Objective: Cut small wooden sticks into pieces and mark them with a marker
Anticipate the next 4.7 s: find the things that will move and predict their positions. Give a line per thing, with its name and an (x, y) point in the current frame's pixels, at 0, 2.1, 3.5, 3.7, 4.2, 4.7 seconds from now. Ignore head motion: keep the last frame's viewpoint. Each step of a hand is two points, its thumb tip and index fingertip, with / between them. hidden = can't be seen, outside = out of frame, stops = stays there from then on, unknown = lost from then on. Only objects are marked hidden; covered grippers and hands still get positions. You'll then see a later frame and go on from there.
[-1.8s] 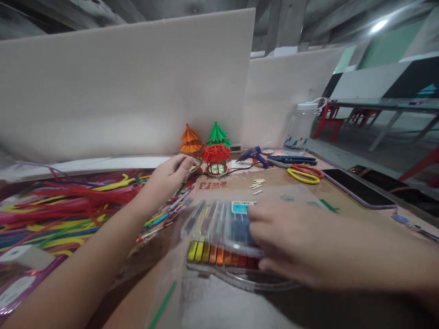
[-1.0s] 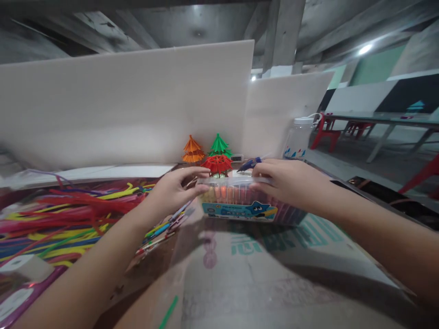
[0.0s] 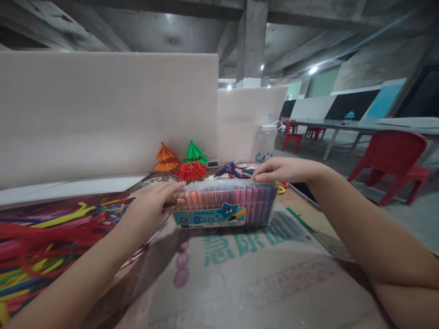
clear plastic marker case: (225, 205) (40, 255) stops
brown marker: (173, 202) hidden (251, 201) (254, 199) stops
left hand: (181, 200)/(184, 186) (160, 179)/(167, 181) (217, 206)/(215, 212) (209, 208)/(206, 210) (193, 211)/(192, 212) (207, 225)/(206, 228)
right hand: (254, 180)/(255, 187) (129, 195)/(134, 204) (245, 199)/(248, 193) (244, 198)/(248, 194) (243, 198)/(246, 197) (244, 199)/(246, 198)

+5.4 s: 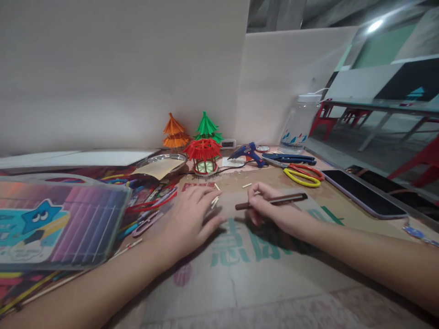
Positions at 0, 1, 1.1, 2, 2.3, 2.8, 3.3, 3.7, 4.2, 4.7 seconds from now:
brown marker: (272, 201) (270, 202) (270, 201) (262, 202) (257, 205) (256, 203) (261, 201) (257, 219) stops
small wooden stick: hidden hidden hidden (233, 227) (234, 227) (234, 226) (223, 228) (228, 228) (236, 228) (236, 230)
left hand: (222, 216)/(223, 196) (214, 208)/(221, 198) (215, 207)/(220, 199) (233, 250)/(239, 239) (234, 250)/(242, 237) (234, 251)/(241, 238) (235, 238)/(230, 225) (235, 248)/(248, 232) (240, 246)/(233, 221) (237, 242)/(233, 220)
right hand: (245, 200)/(251, 204) (243, 197)/(245, 206) (242, 197)/(244, 206) (240, 209)/(246, 207) (238, 213)/(243, 213) (238, 209)/(242, 212) (242, 199)/(236, 201) (239, 236)/(246, 220) (238, 236)/(247, 222) (239, 230)/(246, 218)

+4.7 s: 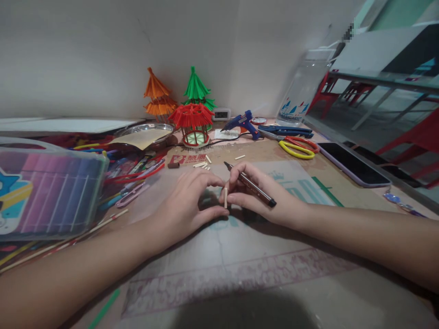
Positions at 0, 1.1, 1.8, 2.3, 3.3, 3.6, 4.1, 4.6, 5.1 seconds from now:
brown marker: (251, 185) (250, 182) (251, 182) (249, 182) (251, 181) (250, 180) (251, 181) (247, 174) (251, 188)
small wooden stick: (226, 197) (227, 195) (228, 195) (228, 201) (222, 184) (218, 183) (220, 184) (220, 190) (220, 198)
left hand: (227, 209)/(223, 188) (228, 207)/(227, 189) (225, 208)/(227, 186) (223, 206)/(234, 192) (223, 193)/(228, 195) (220, 189)/(224, 193) (222, 191)/(222, 196) (213, 189)/(220, 190) (215, 194)/(221, 196)
right hand: (228, 197)/(236, 185) (229, 194)/(233, 182) (228, 197)/(234, 181) (228, 198)/(234, 182) (231, 188)/(235, 184) (231, 188)/(234, 184) (230, 187)/(232, 184) (249, 181)/(241, 175) (233, 193)/(235, 189)

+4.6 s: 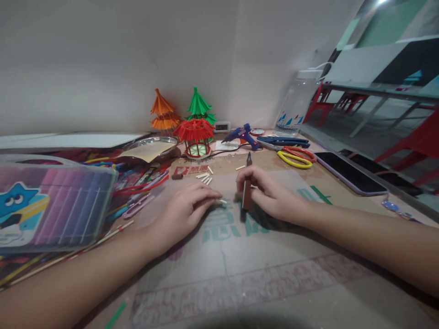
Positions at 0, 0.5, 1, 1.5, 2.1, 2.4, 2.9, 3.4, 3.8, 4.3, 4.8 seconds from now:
brown marker: (247, 186) (252, 198) (251, 174) (238, 194) (237, 190) (234, 196) (234, 202) (236, 204) (176, 174) (172, 178) hidden
brown marker cap: (177, 176) (177, 176) (177, 176) (180, 177) (209, 192) (214, 197) (217, 201) (222, 206) hidden hidden hidden
small wooden stick: (222, 201) (222, 209) (221, 202) (218, 203) (218, 203) (218, 203) (218, 203) (218, 203) (218, 203) (220, 201) (231, 158)
left hand: (215, 200)/(222, 201) (218, 204)/(223, 206) (218, 204)/(220, 206) (179, 179)/(179, 182) (208, 199)/(213, 191) (212, 204)/(215, 195) (213, 203)/(216, 208) (211, 215)/(221, 200) (155, 180)/(161, 181) (215, 200)/(214, 203) (228, 164)/(235, 167)
right hand: (250, 192)/(241, 186) (234, 204)/(236, 200) (251, 183)/(245, 188) (235, 198)/(224, 193) (237, 195)/(225, 187) (235, 201)/(223, 192) (234, 207)/(223, 201) (235, 208)/(227, 196) (275, 153)/(272, 148) (285, 158)/(283, 151) unknown

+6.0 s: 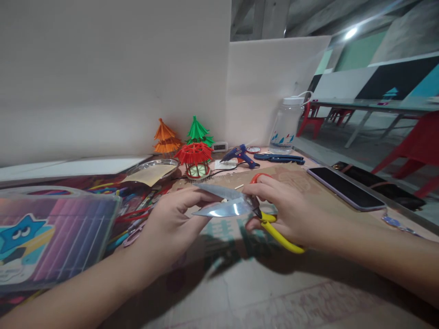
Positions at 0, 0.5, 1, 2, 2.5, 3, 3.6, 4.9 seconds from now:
scissors with yellow and red handles: hidden (253, 209) (257, 207) (254, 209) (254, 205) (253, 209) (254, 196) (244, 203)
small wooden stick: (224, 201) hidden hidden (215, 190) (227, 198) (229, 202) (227, 211) hidden
left hand: (210, 206)/(222, 207) (211, 207)/(220, 209) (217, 203)/(223, 209) (219, 197)/(212, 199) (221, 206)/(227, 202) (217, 211)/(233, 208) (218, 212)/(222, 217) (220, 209)/(228, 212)

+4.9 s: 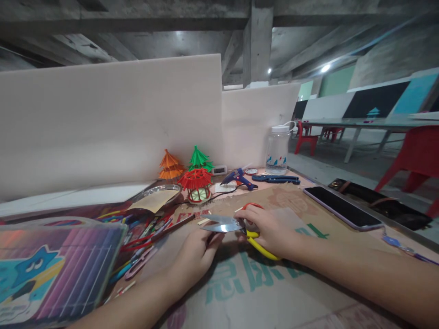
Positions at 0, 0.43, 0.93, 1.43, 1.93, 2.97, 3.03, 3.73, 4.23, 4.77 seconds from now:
left hand: (220, 233)/(229, 236) (220, 233)/(228, 236) (211, 233)/(218, 229) (212, 234)/(219, 232) (210, 234)/(217, 237) stops

